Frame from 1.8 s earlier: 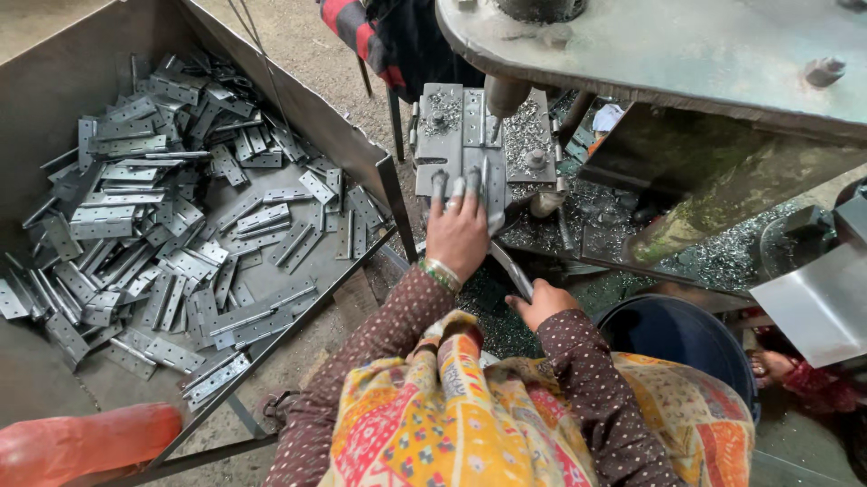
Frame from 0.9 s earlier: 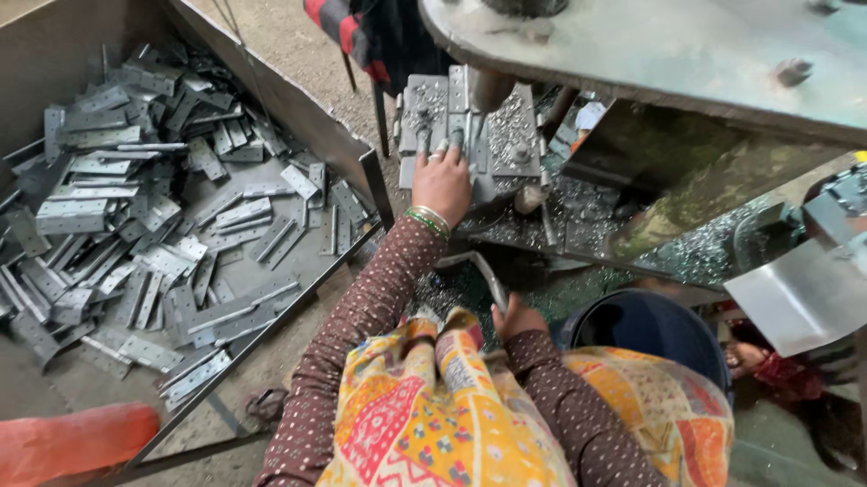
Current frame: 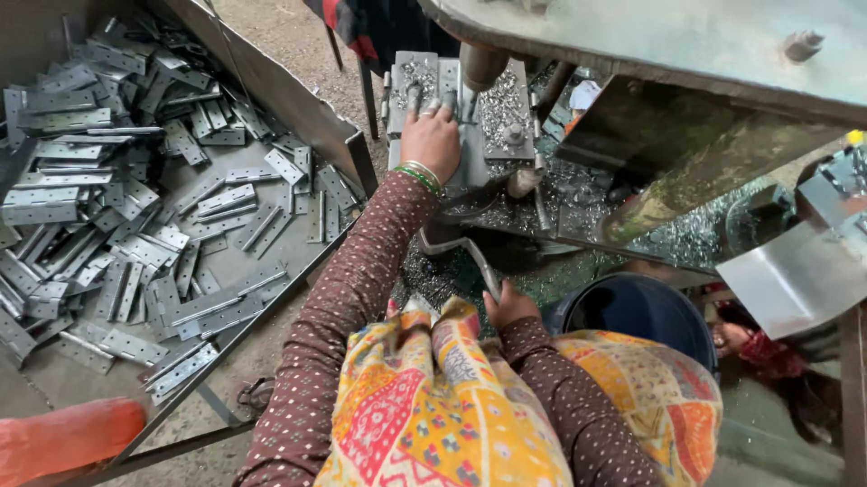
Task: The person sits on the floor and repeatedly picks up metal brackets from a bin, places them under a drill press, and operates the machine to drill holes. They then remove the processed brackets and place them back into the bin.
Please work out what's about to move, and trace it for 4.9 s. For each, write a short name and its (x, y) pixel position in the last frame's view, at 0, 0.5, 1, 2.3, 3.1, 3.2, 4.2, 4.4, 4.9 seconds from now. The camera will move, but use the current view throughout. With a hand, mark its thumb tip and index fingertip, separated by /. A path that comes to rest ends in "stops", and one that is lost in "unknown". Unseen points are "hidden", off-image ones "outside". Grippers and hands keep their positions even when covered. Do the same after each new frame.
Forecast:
bent metal lever handle: (484, 268) (494, 261) (496, 265) (489, 270) (491, 264) (496, 260) (504, 252) (507, 253) (512, 256)
perforated steel hinge: (458, 92) (475, 194) (456, 154) (461, 128) (457, 90) (456, 85) (466, 100) stops
perforated steel hinge: (267, 230) (267, 230) (267, 230) (267, 230) (267, 230) (267, 230) (267, 230) (267, 230) (274, 213)
left hand: (455, 130)/(452, 128) (463, 220)/(465, 201) (455, 176)/(455, 144) (455, 156)/(452, 143) (460, 141)/(456, 137) (461, 144)/(457, 140) (287, 238)/(275, 228) (314, 246)/(293, 229) (286, 217)/(278, 201)
right hand: (483, 286)/(502, 280) (492, 288)/(521, 286) (493, 289)/(519, 286) (488, 288)/(508, 286) (487, 291)/(510, 289) (489, 289)/(511, 286) (503, 282)/(527, 281) stops

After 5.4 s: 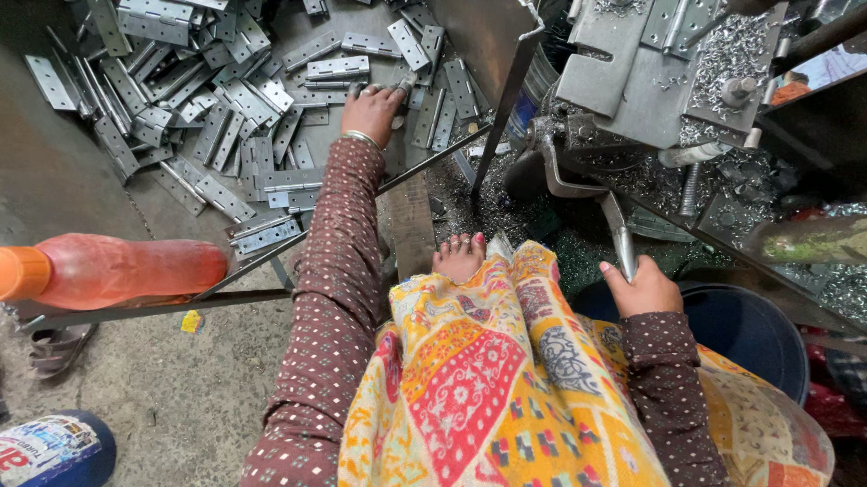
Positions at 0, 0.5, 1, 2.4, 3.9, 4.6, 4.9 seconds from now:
bent metal lever handle: (620, 237) (621, 236) (622, 236) (601, 235) (587, 237) (592, 226) (586, 238)
perforated steel hinge: (677, 22) (677, 22) (677, 22) (677, 22) outside hidden hidden
perforated steel hinge: (386, 97) (313, 114) (356, 106) (713, 85) (706, 56) (719, 13) (721, 8)
left hand: (385, 113)/(404, 85) (305, 127)/(326, 110) (363, 151)/(382, 130) (619, 130)/(623, 99) (623, 116)/(615, 94) (619, 82)/(622, 65) (619, 74)/(617, 67)
right hand: (604, 264)/(630, 270) (606, 266)/(632, 274) (607, 266)/(635, 271) (587, 263)/(612, 270) (569, 265)/(590, 266) (580, 260)/(601, 269) (573, 267)/(594, 270)

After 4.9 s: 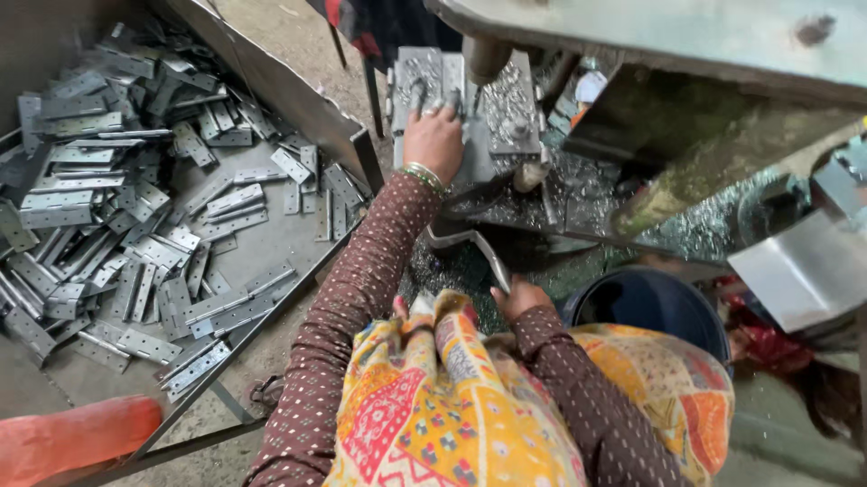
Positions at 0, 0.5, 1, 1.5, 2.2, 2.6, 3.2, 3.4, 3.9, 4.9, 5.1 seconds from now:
bent metal lever handle: (494, 262) (506, 256) (504, 254) (503, 251) (498, 259) (496, 251) (493, 259) (497, 253) (496, 259) (510, 245) (512, 247)
perforated steel hinge: (462, 87) (489, 188) (453, 138) (462, 128) (467, 141) (464, 128) (466, 121) (467, 105) (460, 97) (467, 83) (467, 83)
left hand: (453, 134)/(453, 129) (486, 216)/(487, 202) (475, 167)/(436, 123) (490, 150)/(458, 129) (466, 169)/(458, 135) (463, 164)/(457, 149) (462, 154)/(458, 147) (463, 153)/(457, 148) (464, 146)/(456, 145) (220, 315)/(213, 283) (206, 321)/(211, 288)
right hand: (492, 290)/(512, 286) (501, 278)/(528, 277) (501, 278)/(528, 278) (500, 278)/(527, 277) (497, 287)/(521, 290) (500, 284)/(522, 283) (494, 286)/(515, 287) (493, 281)/(513, 277) (489, 286)/(512, 282) (508, 277)/(536, 277) (510, 278)/(537, 279)

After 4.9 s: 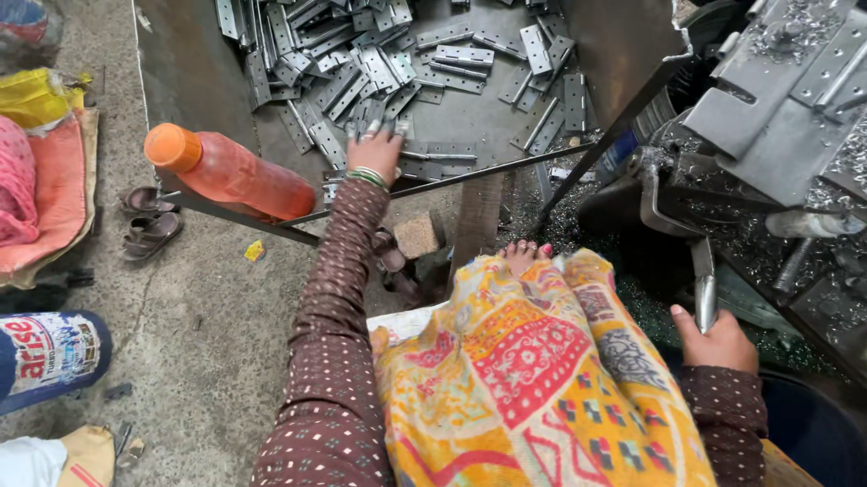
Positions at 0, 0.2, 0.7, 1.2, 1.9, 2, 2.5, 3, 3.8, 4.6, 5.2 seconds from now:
bent metal lever handle: (703, 280) (704, 284) (699, 284) (691, 290) (689, 281) (682, 282) (671, 282) (667, 285) (662, 294) (696, 297) (697, 290)
perforated steel hinge: (386, 146) (394, 151) (392, 141) (731, 119) (780, 142) (781, 136) (780, 138) (787, 129) (797, 118) (774, 228) (758, 135)
left hand: (392, 161)/(403, 130) (377, 159)/(395, 133) (385, 146)/(397, 136) (675, 137)/(725, 101) (739, 185)/(749, 157) (739, 182)/(743, 159) (737, 178)/(747, 154) (751, 170)/(748, 155) (750, 160)/(741, 152) (737, 255)/(753, 238) (751, 178)/(748, 121)
right hand: (676, 308)/(703, 329) (676, 311)/(703, 332) (676, 313)/(700, 329) (667, 317)/(692, 330) (664, 308)/(694, 326) (661, 308)/(685, 326) (649, 311)/(669, 322) (647, 314)/(670, 327) (644, 314)/(668, 325) (667, 317)/(698, 338) (667, 313)/(697, 332)

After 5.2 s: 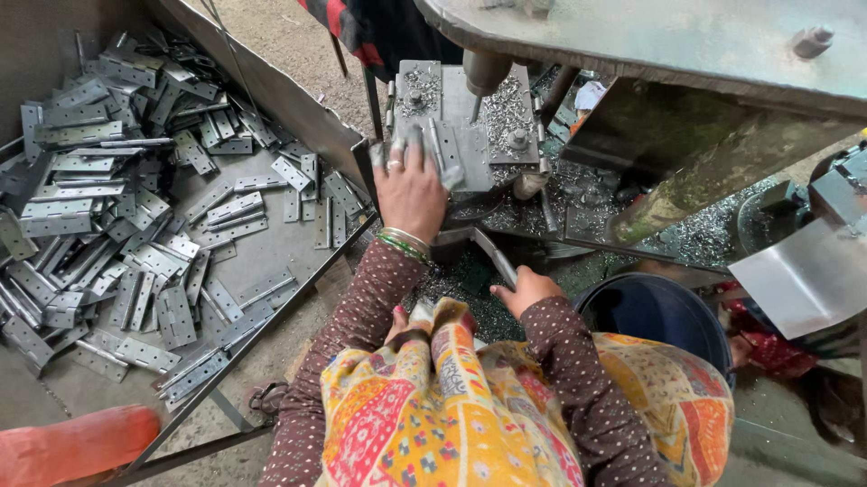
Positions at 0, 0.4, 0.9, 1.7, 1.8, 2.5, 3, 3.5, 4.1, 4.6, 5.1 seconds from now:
perforated steel hinge: (439, 150) (463, 145) (461, 144) (461, 113) (458, 120) (467, 100) stops
perforated steel hinge: (244, 330) (244, 330) (244, 330) (244, 330) (244, 330) (244, 330) (233, 332) (386, 166) (446, 153) (437, 144) (445, 147)
left hand: (455, 177)/(427, 146) (467, 177)/(457, 155) (460, 168)/(454, 150) (454, 162)/(449, 156) (457, 161)/(451, 159) (331, 248)/(330, 232) (230, 344)/(238, 319) (369, 189)/(380, 162) (449, 178)/(436, 147) (437, 165)/(426, 140) (422, 168)/(429, 142)

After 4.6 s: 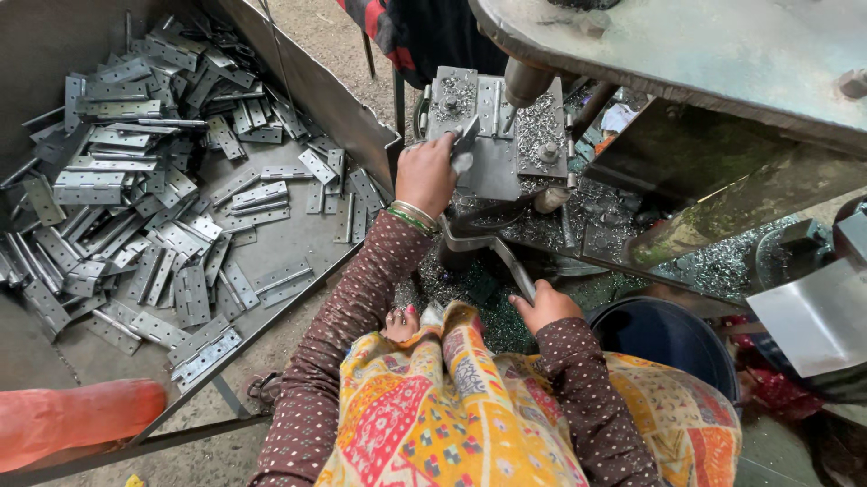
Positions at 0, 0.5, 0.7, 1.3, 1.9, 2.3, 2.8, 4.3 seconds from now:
perforated steel hinge: (497, 107) (497, 107) (497, 107) (497, 95) (494, 86) (494, 85) (491, 84) hidden
perforated steel hinge: (463, 141) (471, 144) (480, 160) (495, 151) (492, 144) (492, 145) (489, 139) (499, 169)
left hand: (460, 162)/(451, 136) (445, 164)/(455, 138) (459, 192)/(454, 154) (494, 179)/(490, 155) (491, 186)/(483, 166) (487, 187)/(481, 173) (483, 172)/(480, 165) (487, 214)/(488, 197)
right hand: (513, 298)/(540, 296) (513, 297)/(539, 298) (513, 296)/(539, 295) (512, 295)/(542, 295) (509, 301)/(530, 300) (505, 297)/(523, 297) (503, 301)/(524, 303) (510, 295)/(539, 297)

